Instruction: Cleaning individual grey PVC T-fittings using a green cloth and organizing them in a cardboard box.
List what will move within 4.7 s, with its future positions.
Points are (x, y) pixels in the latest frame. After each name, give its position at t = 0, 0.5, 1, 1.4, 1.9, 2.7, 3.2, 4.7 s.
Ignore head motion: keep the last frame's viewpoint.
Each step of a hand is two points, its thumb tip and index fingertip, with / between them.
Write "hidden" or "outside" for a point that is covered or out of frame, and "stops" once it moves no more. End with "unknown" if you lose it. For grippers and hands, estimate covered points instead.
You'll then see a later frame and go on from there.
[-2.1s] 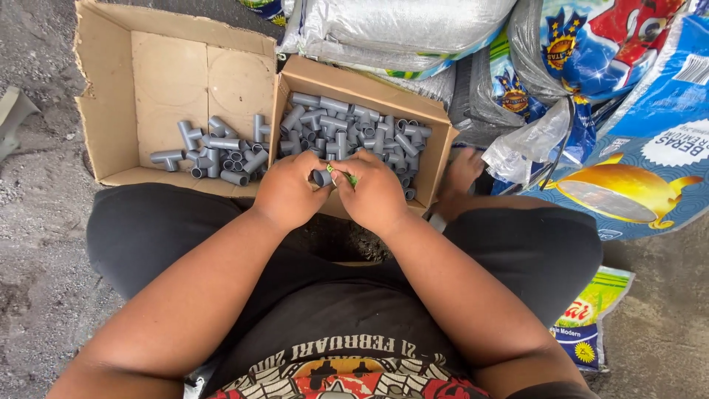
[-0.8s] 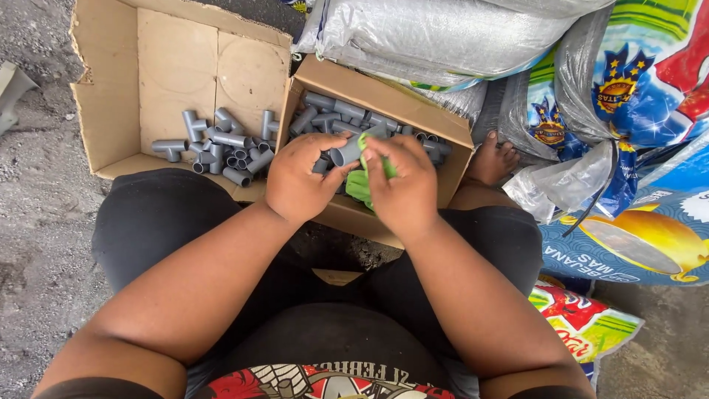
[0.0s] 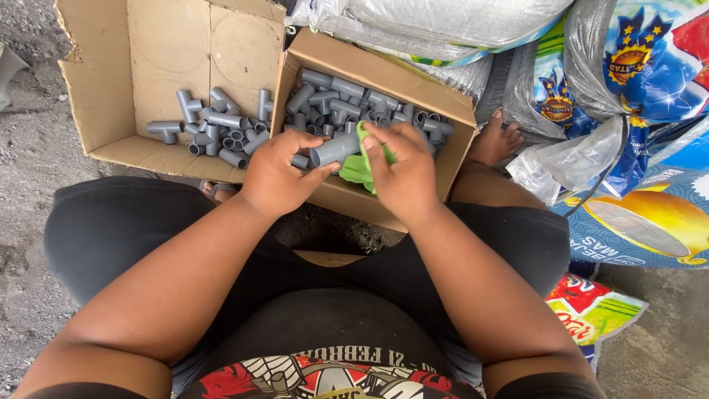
grey PVC T-fitting: (337, 149) (333, 166) (328, 163) (329, 174) (322, 186) (319, 200) (322, 189) (317, 184)
green cloth: (361, 164) (350, 182) (359, 187) (374, 180) (371, 180) (370, 187) (363, 186) (351, 182)
left hand: (330, 163)/(317, 142) (332, 178)/(322, 154) (330, 167)/(311, 151) (328, 186)/(314, 165) (325, 197)/(322, 175) (331, 205)/(332, 183) (335, 200)/(333, 174) (321, 191)/(318, 166)
right hand: (373, 142)/(366, 122) (353, 169)/(349, 144) (348, 184)/(345, 148) (329, 195)/(350, 154) (312, 202)/(323, 171) (330, 206)/(329, 178) (330, 194)/(327, 165) (342, 181)/(330, 165)

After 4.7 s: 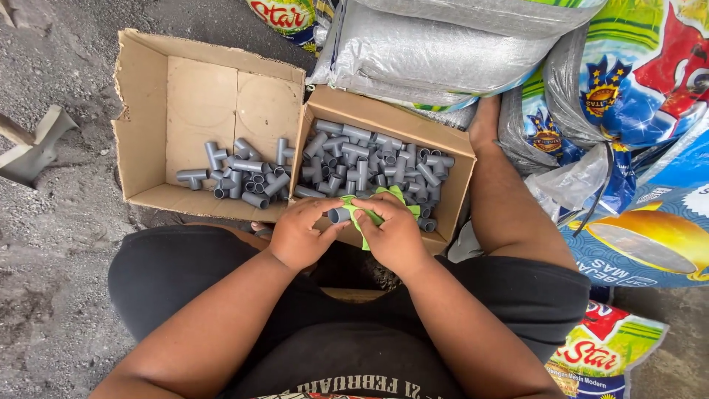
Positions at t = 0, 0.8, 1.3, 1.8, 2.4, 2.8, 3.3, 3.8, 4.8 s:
grey PVC T-fitting: (341, 214) (344, 208) (348, 196) (365, 181) (350, 188) (350, 193) (349, 195) (342, 197) (338, 193)
green cloth: (372, 211) (372, 210) (362, 204) (370, 198) (366, 198) (379, 197) (370, 204) stops
left hand: (345, 220)/(343, 198) (350, 216)/(344, 195) (349, 205)/(340, 188) (346, 201)/(336, 187) (355, 196)/(343, 180) (352, 196)/(341, 186) (344, 200)/(337, 189) (331, 188)/(337, 222) (320, 194)/(328, 226)
right hand: (364, 209)/(353, 197) (362, 204)/(357, 195) (369, 197)/(363, 181) (359, 203)/(348, 183) (367, 204)/(361, 182) (354, 218)/(362, 182) (350, 214)/(368, 172) (334, 232)/(352, 182) (322, 251)/(328, 198)

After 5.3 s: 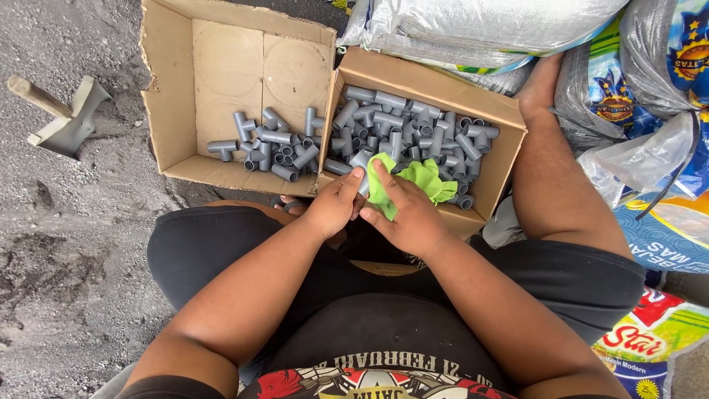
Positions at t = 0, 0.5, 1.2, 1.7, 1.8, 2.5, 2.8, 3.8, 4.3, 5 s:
grey PVC T-fitting: (363, 168) (365, 168) (380, 155) (396, 173) (397, 178) (398, 175) (405, 155) (429, 142) (435, 141) (447, 135)
green cloth: (408, 182) (418, 177) (423, 173) (417, 166) (415, 170) (423, 200) (416, 186) (423, 179) (418, 198) (418, 190)
left hand: (358, 168)/(365, 203) (359, 168)/(362, 201) (382, 168)/(383, 180) (395, 186)/(396, 194) (404, 190)/(399, 190) (392, 191)/(375, 175) (401, 176)/(385, 164) (423, 156)/(419, 135) (426, 171)/(428, 170) (426, 150)/(425, 148)
right hand: (362, 216)/(379, 160) (357, 221)/(368, 165) (390, 188)/(401, 149) (421, 175)/(414, 150) (421, 183)/(410, 158) (419, 193)/(412, 174) (412, 169)/(424, 155) (437, 165)/(427, 133) (440, 170)/(445, 127) (432, 186)/(445, 129)

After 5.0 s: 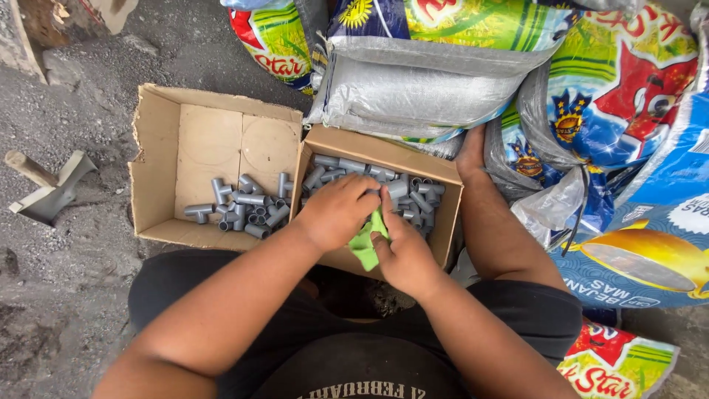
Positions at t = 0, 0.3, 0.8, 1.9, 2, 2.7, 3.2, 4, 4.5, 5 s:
grey PVC T-fitting: (388, 193) (380, 200) (379, 204) (367, 215) (369, 214) (364, 208) (363, 217) (360, 210) (356, 215) (357, 207)
green cloth: (368, 238) (374, 237) (381, 232) (377, 233) (378, 232) (376, 229) (369, 241) (358, 245) (364, 236) (352, 234)
left hand: (372, 205)/(371, 204) (367, 215)/(367, 214) (369, 218)/(372, 213) (365, 221)/(374, 203) (365, 220)/(373, 202) (365, 217)/(365, 196) (350, 202)/(350, 215) (337, 212)/(353, 219) (349, 209)/(358, 207) (345, 207)/(356, 201)
right hand: (379, 234)/(386, 188) (381, 227)/(381, 186) (394, 210)/(388, 201) (388, 210)/(387, 202) (386, 210)/(385, 201) (388, 204)/(383, 195) (380, 221)/(377, 213) (359, 233)/(359, 224) (375, 215)/(375, 215) (349, 231)/(351, 231)

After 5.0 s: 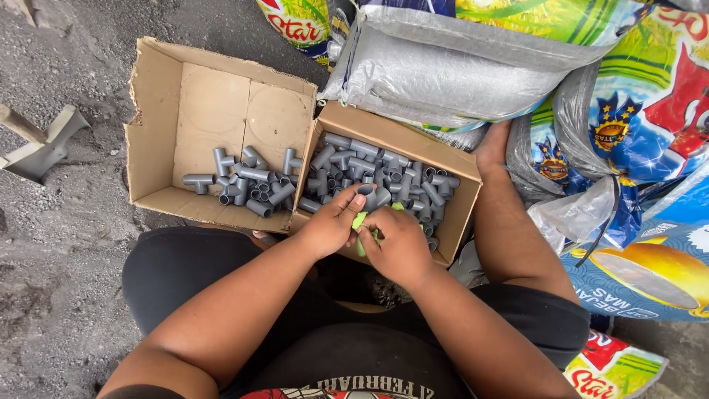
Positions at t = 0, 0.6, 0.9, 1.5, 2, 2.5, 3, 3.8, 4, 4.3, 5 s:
grey PVC T-fitting: (372, 197) (367, 195) (367, 193) (358, 193) (360, 198) (366, 212) (358, 203) (356, 204) (352, 205) (350, 208) (331, 213)
green cloth: (366, 226) (375, 222) (375, 215) (369, 210) (364, 189) (379, 209) (382, 222) (370, 219) (365, 222) (363, 227) (349, 226)
left hand: (360, 196)/(371, 190) (364, 203)/(368, 186) (361, 202)/(366, 185) (357, 194)/(364, 182) (356, 188)/(361, 179) (362, 202)/(373, 196) (353, 192)/(366, 190) (348, 189)/(363, 188) (345, 189)/(359, 194) (343, 190)/(356, 200) (327, 194)/(339, 206)
right hand: (362, 222)/(364, 223) (385, 207)/(387, 203) (378, 213)/(377, 209) (377, 207)/(371, 197) (355, 220)/(369, 180) (382, 202)/(383, 179) (375, 212)/(384, 212) (378, 206)/(377, 205) (372, 206)/(368, 206) (359, 214)/(361, 207) (343, 208)/(344, 204)

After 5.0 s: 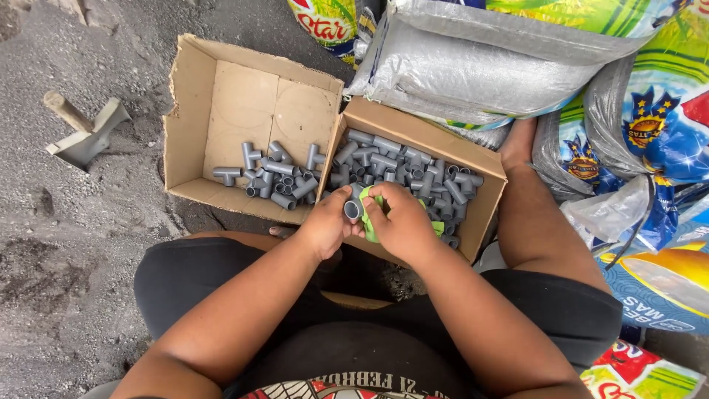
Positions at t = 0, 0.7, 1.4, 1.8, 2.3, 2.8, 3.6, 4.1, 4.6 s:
grey PVC T-fitting: (354, 205) (356, 199) (371, 193) (380, 197) (385, 195) (375, 193) (368, 187) stops
green cloth: (373, 216) (384, 219) (387, 206) (400, 198) (397, 206) (393, 197) (390, 190) (407, 195) (389, 194)
left hand: (352, 186)/(363, 199) (344, 187)/(357, 189) (356, 182)/(371, 181) (373, 183)/(385, 186) (372, 181)/(386, 183) (360, 181)/(378, 183) (352, 174)/(372, 170) (354, 179)/(373, 180) (360, 181)/(367, 180)
right hand: (368, 198)/(369, 194) (370, 182)/(367, 182) (390, 202)/(393, 171) (396, 219)/(397, 183) (390, 223)/(393, 186) (376, 226)/(387, 182) (368, 222)/(385, 166) (356, 235)/(367, 180) (366, 215)/(375, 175)

